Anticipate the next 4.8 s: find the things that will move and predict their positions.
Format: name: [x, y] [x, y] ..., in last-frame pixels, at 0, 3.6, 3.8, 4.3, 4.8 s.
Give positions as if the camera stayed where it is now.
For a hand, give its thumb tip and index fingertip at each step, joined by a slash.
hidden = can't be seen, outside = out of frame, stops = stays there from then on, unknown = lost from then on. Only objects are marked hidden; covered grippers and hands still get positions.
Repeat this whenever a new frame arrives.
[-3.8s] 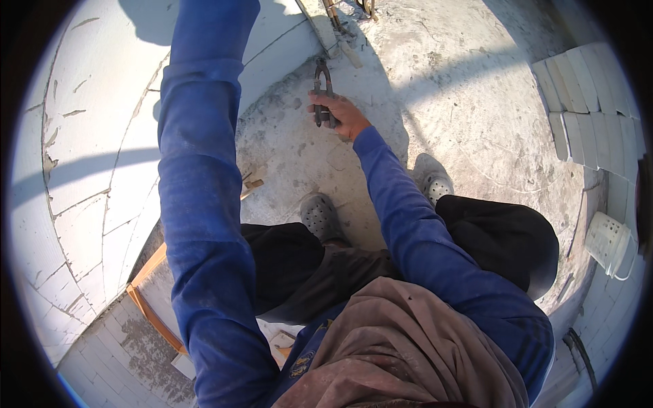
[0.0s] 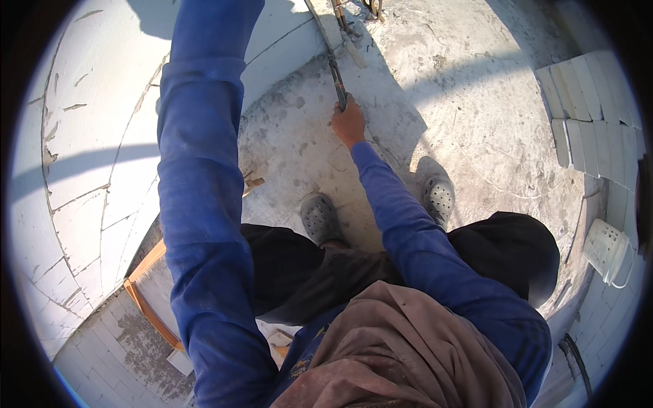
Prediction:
metal pincers: [338, 84] [320, 83] [328, 85] [320, 84] [324, 73]
right hand: [333, 104]/[343, 97] [318, 93]/[320, 81] [321, 97]/[322, 95] [318, 96]/[315, 102] [325, 99]/[328, 82]

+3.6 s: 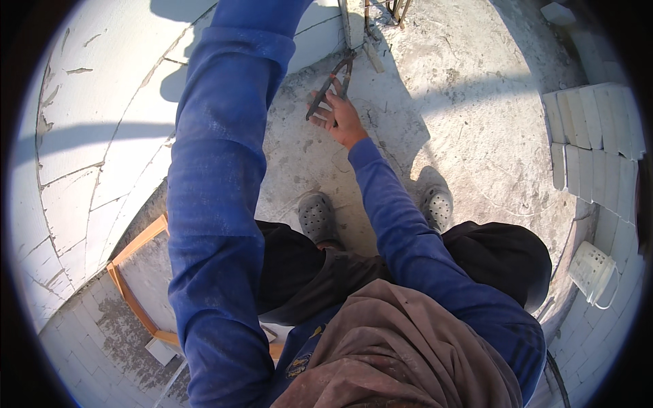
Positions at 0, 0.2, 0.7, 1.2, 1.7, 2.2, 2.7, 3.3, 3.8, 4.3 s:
metal pincers: [334, 82] [341, 85] [333, 84] [338, 73] [320, 125] [301, 136] [311, 135] [252, 137] hidden hidden
long aluminium straightedge: hidden hidden hidden [350, 13] outside hidden hidden outside outside outside
right hand: [331, 92]/[333, 80] [333, 96]/[334, 94] [330, 95]/[326, 100] [337, 99]/[341, 82] [327, 146]/[322, 130] [313, 153]/[309, 141] [323, 153]/[322, 126] [267, 156]/[261, 127] [243, 183]/[228, 151] [234, 211]/[196, 199]

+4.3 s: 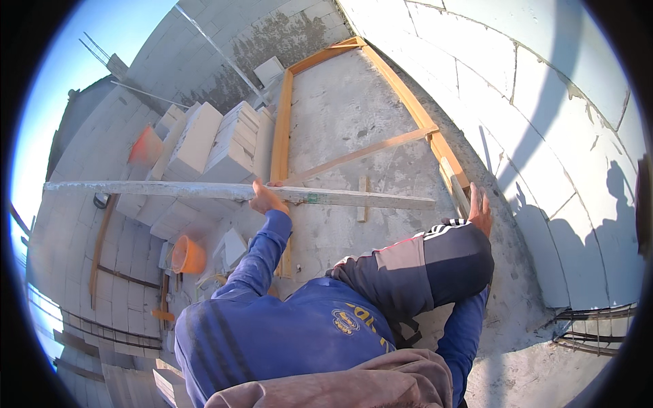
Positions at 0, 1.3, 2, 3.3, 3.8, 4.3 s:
metal pincers: hidden [487, 285] [487, 285] [470, 351] outside outside
long aluminium straightedge: [230, 192] [380, 130] [361, 159] hidden hidden hidden
left hand: [258, 179]/[263, 184] [383, 145]/[378, 156] [361, 174]/[354, 179] [539, 297]/[547, 282] [548, 311]/[553, 303] [546, 308]/[546, 305]
right hand: [458, 214]/[475, 186] [416, 194]/[413, 210] [465, 348]/[470, 358] [456, 364]/[450, 359] [461, 405]/outside [460, 403]/outside

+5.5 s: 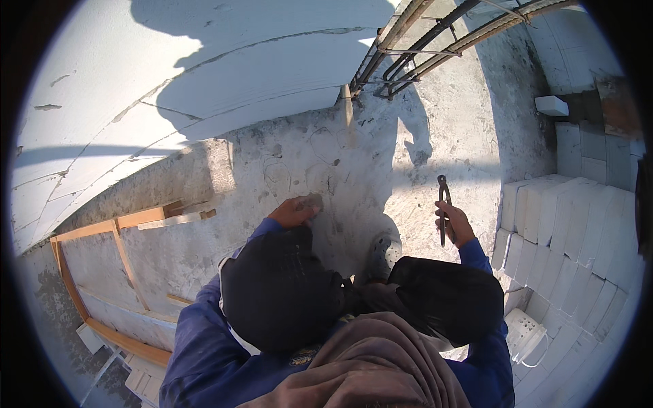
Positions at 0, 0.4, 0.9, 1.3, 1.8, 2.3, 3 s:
metal pincers: [444, 207] [417, 148] [388, 111] [370, 100] [367, 101] [371, 95] [380, 110]
left hand: [316, 211]/[314, 200] [299, 178]/[299, 168] [290, 157]/[284, 143] [342, 142]/[321, 144] [341, 141]/[336, 143] stops
right hand: [444, 202]/[436, 203] [417, 160]/[410, 151] [390, 133]/[386, 114] [374, 125]/[373, 104] [372, 121]/[367, 99] [379, 111]/[373, 93] [364, 131]/[375, 138]

